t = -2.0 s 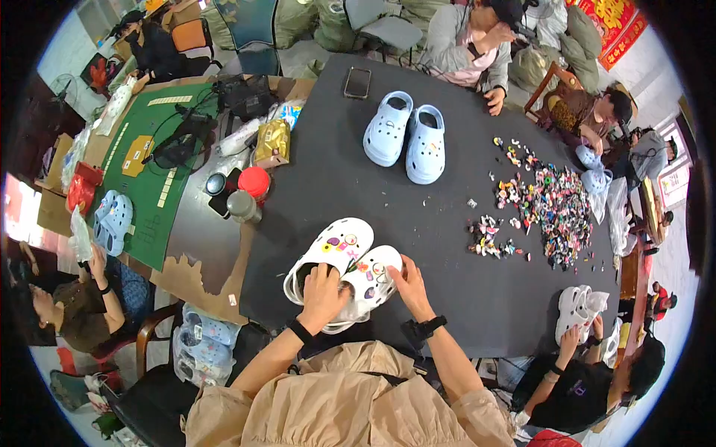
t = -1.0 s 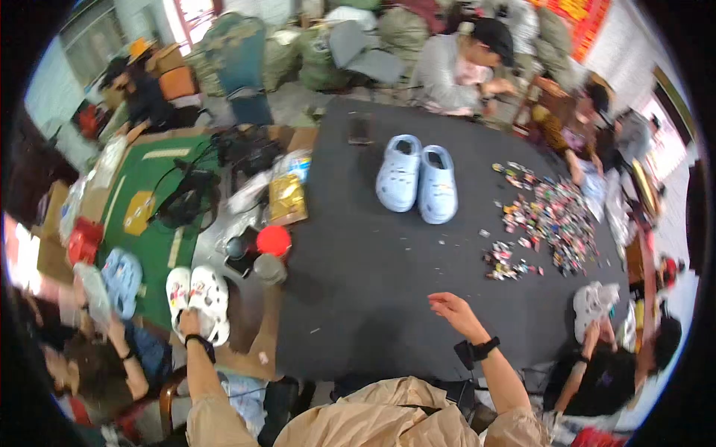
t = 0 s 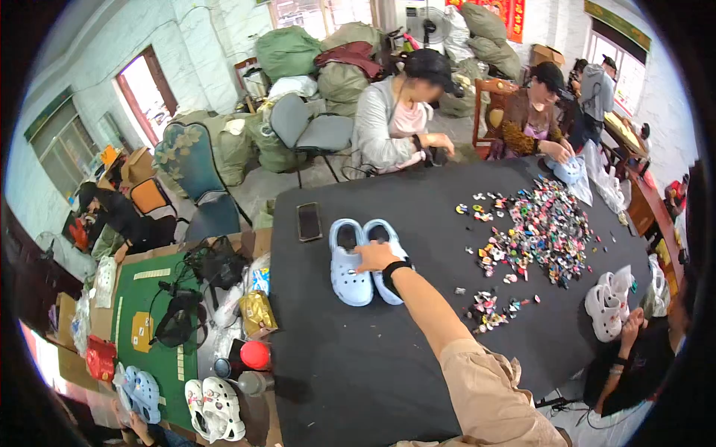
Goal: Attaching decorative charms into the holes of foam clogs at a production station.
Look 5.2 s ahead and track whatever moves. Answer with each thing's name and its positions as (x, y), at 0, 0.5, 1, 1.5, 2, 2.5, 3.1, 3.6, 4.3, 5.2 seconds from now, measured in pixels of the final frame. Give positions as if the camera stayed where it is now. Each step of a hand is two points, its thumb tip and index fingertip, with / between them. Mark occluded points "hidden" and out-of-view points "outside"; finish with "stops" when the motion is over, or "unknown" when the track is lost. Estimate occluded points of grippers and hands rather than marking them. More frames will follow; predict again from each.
light blue clog with rainbow charm: (388, 259) (377, 338) (381, 385) (373, 381) (360, 395) (367, 399) stops
light blue clog: (349, 265) (374, 391) (419, 419) (410, 414) (410, 409) (434, 404) (434, 404) (423, 411) (435, 419) (420, 407)
left hand: outside (309, 430)/(311, 421) (385, 429)/(380, 405) (375, 408)/(368, 394) (379, 415)/(361, 407) (396, 437)/(390, 427) (388, 426)/(399, 425) (367, 413)/(385, 408) (378, 415)/(387, 416) (394, 398)/(408, 390)
right hand: (360, 274)/(357, 254) (365, 373)/(366, 369) (407, 424)/(399, 415) (415, 418)/(430, 384) (476, 351)/(475, 344) (486, 302)/(482, 299) (479, 316)/(477, 313) (435, 374)/(428, 372) (410, 381)/(404, 383) (437, 387)/(426, 380)

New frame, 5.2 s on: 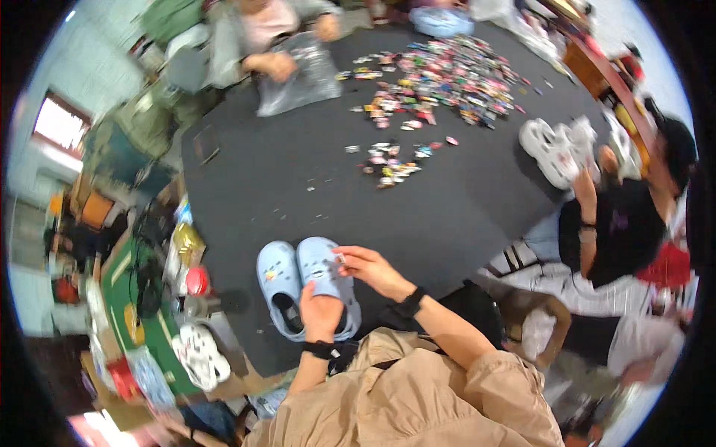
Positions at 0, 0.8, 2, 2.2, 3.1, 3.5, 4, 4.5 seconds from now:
round pink-red charm: (339, 259) (302, 271) (311, 270) stops
left hand: (312, 281)/(325, 269) (326, 283)/(330, 272) (325, 288)/(330, 274) (324, 291)/(329, 282) (327, 291)/(331, 275) (323, 285)/(328, 273) (311, 305)/(323, 291) (273, 329)/(279, 314)
right hand: (345, 257)/(334, 253) (323, 263)/(318, 260) (320, 266)/(306, 241) (321, 268)/(306, 240) (323, 275)/(309, 243) (320, 270)/(308, 240) (399, 183)/(395, 178) (399, 177)/(398, 175)

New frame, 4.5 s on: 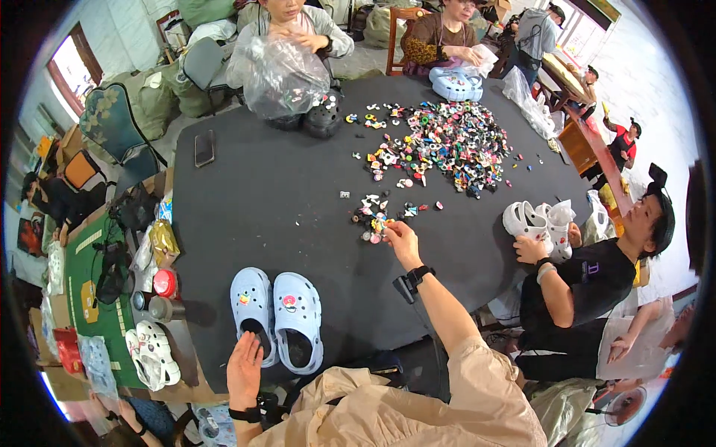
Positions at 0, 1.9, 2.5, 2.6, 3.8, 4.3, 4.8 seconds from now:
small white and orange charm: hidden (354, 261) (257, 284) (254, 281) (244, 291) (242, 293) (247, 301)
left hand: (240, 348)/(248, 335) (250, 309)/(249, 320) (261, 310)/(265, 302) (263, 308)/(268, 299) (271, 311)/(275, 308) stops
right hand: (387, 230)/(387, 228) (351, 262)/(350, 254) (277, 282)/(271, 275) (275, 282)/(270, 274) (269, 283)/(267, 278) (268, 283)/(268, 280) (273, 295)/(274, 290)

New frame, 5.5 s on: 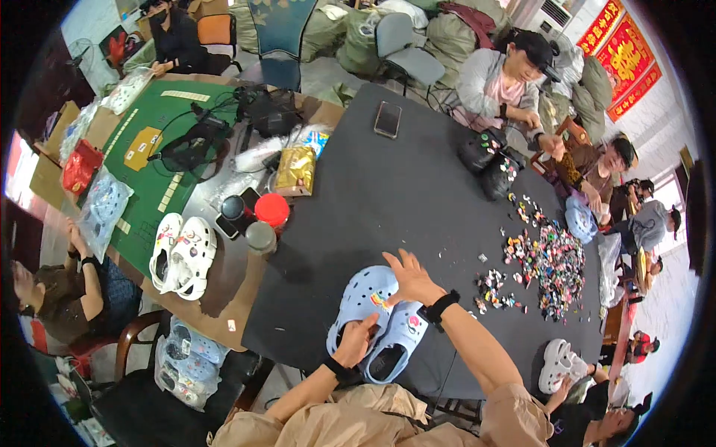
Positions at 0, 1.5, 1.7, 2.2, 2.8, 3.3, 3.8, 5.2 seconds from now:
light blue clog with rainbow charm: (361, 307) (355, 304) (365, 308) (358, 307) (205, 293) (197, 274) stops
light blue clog: (397, 340) (389, 332) (400, 333) (391, 335) (242, 320) (228, 292) stops
pair of light blue clogs with several charms: (194, 353) (194, 353) (194, 353) (194, 353) (194, 353) (194, 353) (194, 353) (167, 362)
clear plastic bag with label: (194, 353) (194, 353) (194, 353) (194, 353) (194, 353) (194, 353) (194, 353) (167, 362)
round pink-red charm: (414, 321) (414, 321) (414, 321) (414, 321) (229, 295) (224, 272) stops
small white and orange charm: (386, 306) (386, 305) (386, 305) (386, 305) (210, 286) (210, 260) (212, 248) hidden
left hand: (378, 315)/(374, 326) (371, 339)/(363, 326) (379, 338)/(373, 323) (372, 333)/(367, 320) (222, 323)/(210, 305) (213, 292)/(203, 278) (202, 380)/(194, 373) (167, 390)/(152, 375)
right hand: (390, 303)/(389, 264) (463, 344)/(464, 336) (464, 339)/(465, 331) (460, 333)/(465, 323) (467, 335)/(473, 323) (465, 331)/(473, 319) (470, 326)/(475, 319) (426, 354)/(428, 343)

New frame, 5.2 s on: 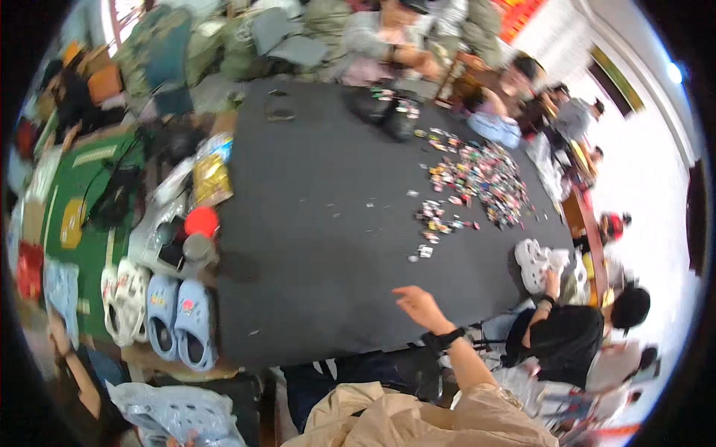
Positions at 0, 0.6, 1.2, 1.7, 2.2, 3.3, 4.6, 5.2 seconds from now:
pair of light blue clogs with several charms: (177, 413) (366, 278) (360, 273) (362, 276) (358, 277) (340, 279) stops
clear plastic bag with label: (177, 413) (365, 279) (360, 272) (365, 271) (362, 272) (347, 276) stops
left hand: (190, 441)/(171, 433) (354, 294)/(355, 293) (358, 276)/(368, 276) (381, 250)/(367, 239) (379, 237)/(376, 239) (392, 327)/(387, 322) (377, 334)/(373, 332) (387, 333)/(378, 331)
right hand: (402, 303)/(399, 292) (403, 311)/(389, 305) (377, 321)/(380, 320) (379, 320)/(382, 320) (369, 318)/(368, 313) (393, 314)/(392, 314) (402, 246)/(403, 244) (410, 262)/(413, 256)

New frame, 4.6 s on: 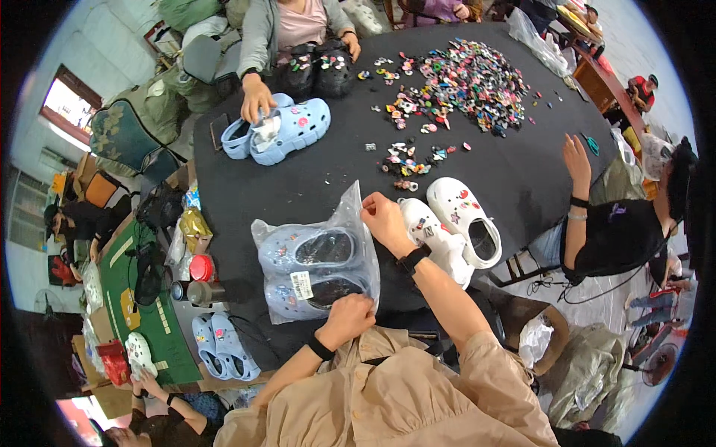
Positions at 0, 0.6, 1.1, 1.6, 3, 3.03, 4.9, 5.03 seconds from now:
pair of light blue clogs with several charms: (313, 272) (311, 271) (311, 270) (314, 271) (341, 281) (348, 277) (317, 267) (317, 267)
clear plastic bag with label: (319, 265) (317, 265) (315, 266) (313, 271) (285, 284) (286, 284) (263, 301) (263, 301)
left hand: (370, 313)/(366, 311) (376, 311)/(371, 310) (382, 318)/(377, 316) (268, 296)/(269, 290) (226, 286)/(234, 289) (220, 289)/(228, 292) (343, 305)/(344, 290) (348, 298)/(352, 282)
right hand: (366, 212)/(368, 207) (378, 227)/(380, 219) (367, 289)/(358, 269) (353, 281)/(339, 259) (390, 282)/(376, 272) (396, 279)/(382, 271) (413, 176)/(412, 172) (413, 184)/(416, 176)

